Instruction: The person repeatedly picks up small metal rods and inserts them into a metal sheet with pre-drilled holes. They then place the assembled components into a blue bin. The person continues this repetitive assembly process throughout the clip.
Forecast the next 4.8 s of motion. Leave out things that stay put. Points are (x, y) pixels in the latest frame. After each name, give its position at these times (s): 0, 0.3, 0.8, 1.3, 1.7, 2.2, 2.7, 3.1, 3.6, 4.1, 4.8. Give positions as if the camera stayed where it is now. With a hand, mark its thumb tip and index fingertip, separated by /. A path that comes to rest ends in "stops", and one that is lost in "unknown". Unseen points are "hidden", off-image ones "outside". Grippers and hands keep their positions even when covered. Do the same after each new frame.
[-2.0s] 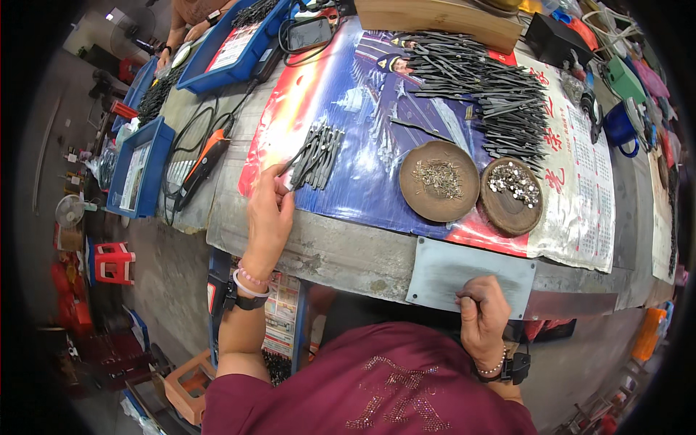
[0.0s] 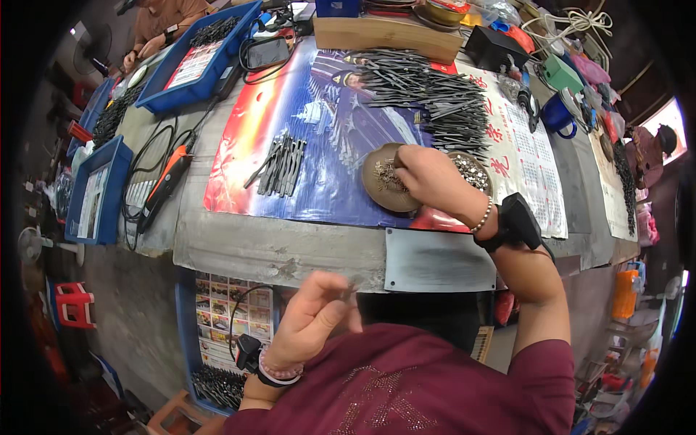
thin black rod: (350, 289) (361, 282) (371, 278) (384, 274) (398, 279) (431, 315) (433, 320) (431, 320) (426, 315) (423, 319) (414, 287)
left hand: (342, 306)/(349, 280) (355, 298)/(364, 276) (364, 295)/(373, 272) (376, 290)/(384, 269) (389, 291)/(395, 276) (420, 320)/(425, 307) (427, 328)/(424, 313) (423, 327)/(420, 312) (418, 322)/(415, 310) (415, 326)/(409, 311) (399, 293)/(410, 278)
right hand: (398, 171)/(403, 165) (409, 157)/(412, 155) (412, 156)/(410, 168) (423, 164)/(423, 165) (446, 231)/(450, 228) (444, 295)/(437, 293) (441, 305)/(434, 297) (433, 308)/(429, 300) (427, 304)/(423, 295) (427, 315)/(424, 308) (465, 245)/(462, 227)

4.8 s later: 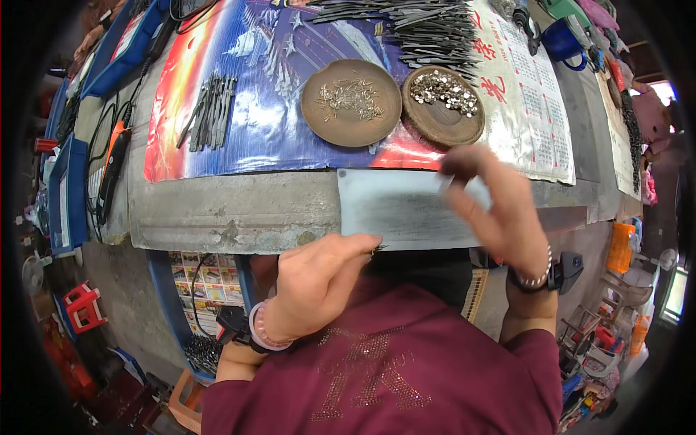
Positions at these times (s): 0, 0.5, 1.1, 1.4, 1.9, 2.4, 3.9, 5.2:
thin black rod: (375, 250) (380, 257) (384, 253) (379, 251) (393, 225) (405, 238) (418, 261) (410, 264)
left hand: (359, 255)/(371, 237) (365, 266)/(376, 249) (368, 260)/(382, 246) (363, 258)/(375, 242) (380, 241)/(395, 212) (393, 254)/(407, 224) (404, 279)/(415, 258) (393, 275)/(405, 247)
right hand: (446, 192)/(441, 166) (471, 137)/(463, 125) (455, 134)/(459, 132) (449, 150)/(459, 143) (412, 249)/(417, 237) (409, 257)/(416, 247) (389, 272)/(401, 269) (444, 230)/(458, 207)

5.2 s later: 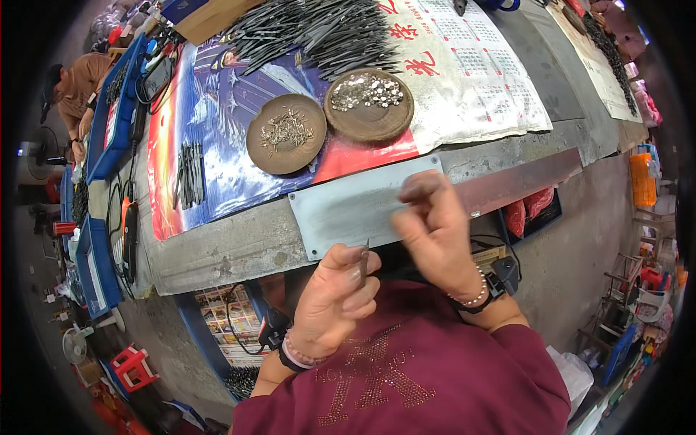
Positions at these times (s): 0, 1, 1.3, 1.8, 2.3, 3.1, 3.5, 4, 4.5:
thin black rod: (364, 261) (397, 200) (340, 209) (403, 196) (393, 209) (373, 234) (362, 236) (364, 250) (361, 240)
left hand: (350, 274)/(355, 246) (362, 216)/(391, 201) (313, 226)/(339, 207) (368, 216)/(399, 198) (370, 219)/(400, 201) (358, 251)/(369, 215) (362, 260)/(350, 228) (364, 269)/(360, 240) (361, 262)/(359, 236)
right hand: (392, 221)/(405, 195) (464, 193)/(467, 198) (466, 189)/(471, 194) (463, 191)/(465, 195) (460, 207)/(464, 210) (386, 240)/(392, 227) (354, 245)/(369, 236) (370, 240)/(370, 239) (364, 245)/(364, 240)

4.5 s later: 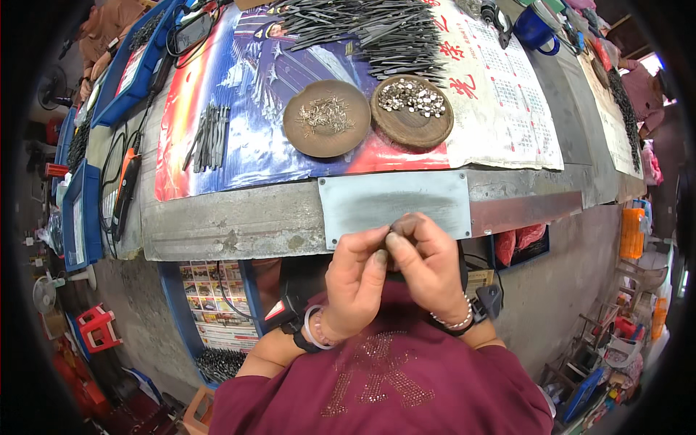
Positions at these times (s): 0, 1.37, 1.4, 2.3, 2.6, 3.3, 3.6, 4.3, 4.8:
thin black rod: (386, 237) (387, 225) (386, 224) (214, 121) hidden hidden hidden hidden hidden
thin black rod: hidden hidden hidden hidden hidden hidden (306, 73) (270, 74) (309, 237)
small bunch of black rods: hidden hidden hidden hidden hidden (330, 46) (313, 73) (289, 89) (289, 89)
left hand: (381, 259)/(385, 233) (377, 252)/(379, 220) (377, 252)/(378, 219) (215, 131)/(208, 121) (209, 117)/(200, 102) (317, 55)/(313, 44) (297, 87)/(290, 75) (267, 100)/(258, 96) (310, 256)/(313, 222)
right hand: (389, 242)/(388, 238) (385, 241)/(389, 231) (387, 239)/(390, 230) (386, 216)/(389, 207) (419, 224)/(424, 219) (405, 242)/(416, 233) (408, 238)/(415, 232) (427, 214)/(433, 205) (346, 128)/(344, 113)

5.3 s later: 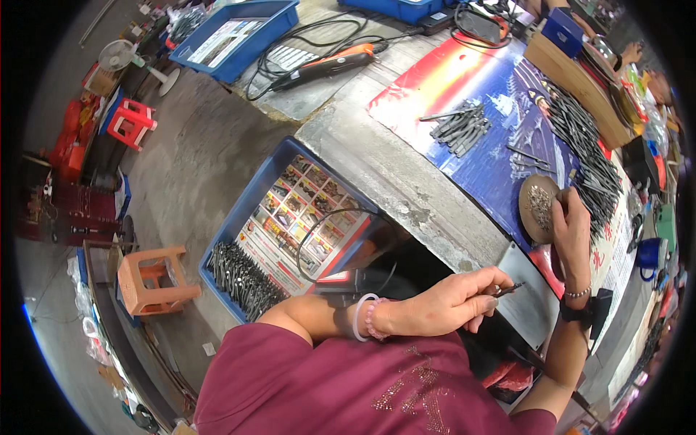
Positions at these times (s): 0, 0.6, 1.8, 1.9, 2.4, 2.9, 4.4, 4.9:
thin black rod: (507, 289) (497, 301) (509, 299) (509, 302) (506, 305) (502, 306) (512, 299) (507, 292)
left hand: (494, 304)/(508, 291) (486, 314)/(498, 301) (493, 299)/(509, 295) (491, 303)/(509, 297) (486, 309)/(506, 301) (486, 308)/(502, 301) (499, 293)/(518, 292) (495, 292)/(510, 286)
right hand: (556, 200)/(560, 202) (556, 204)/(558, 198) (519, 290)/(509, 292) (517, 291)/(509, 295) (512, 304)/(515, 303) (508, 302)/(507, 304) (567, 267)/(569, 261) (556, 276)/(567, 275)

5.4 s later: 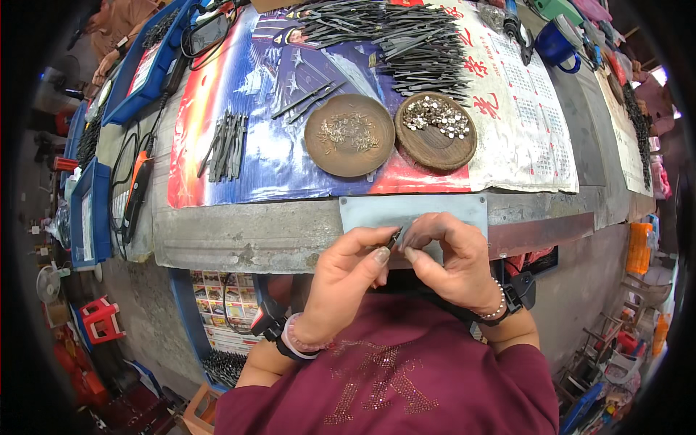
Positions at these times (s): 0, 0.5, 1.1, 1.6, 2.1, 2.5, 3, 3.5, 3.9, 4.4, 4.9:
thin black rod: (391, 240) (403, 252) (409, 264) (412, 269) (418, 279) (424, 283) (425, 280) (429, 284) (402, 280) (399, 277) (391, 253)
left hand: (383, 255)/(391, 232) (396, 269)/(405, 245) (400, 280)/(410, 254) (403, 289)/(407, 267) (413, 300)/(415, 281) (418, 302)/(423, 286) (412, 301)/(419, 286) (411, 301)/(425, 284) (395, 303)/(396, 273) (390, 291)/(387, 271) (382, 261)/(390, 241)
right hand: (407, 256)/(413, 245) (405, 260)/(415, 252) (407, 270)/(420, 262) (408, 273)/(413, 266) (414, 287)/(413, 276) (421, 285)/(421, 275) (408, 283)/(420, 275) (401, 291)/(416, 287) (428, 229)/(479, 181) (392, 282)/(432, 224) (494, 239)/(491, 241)

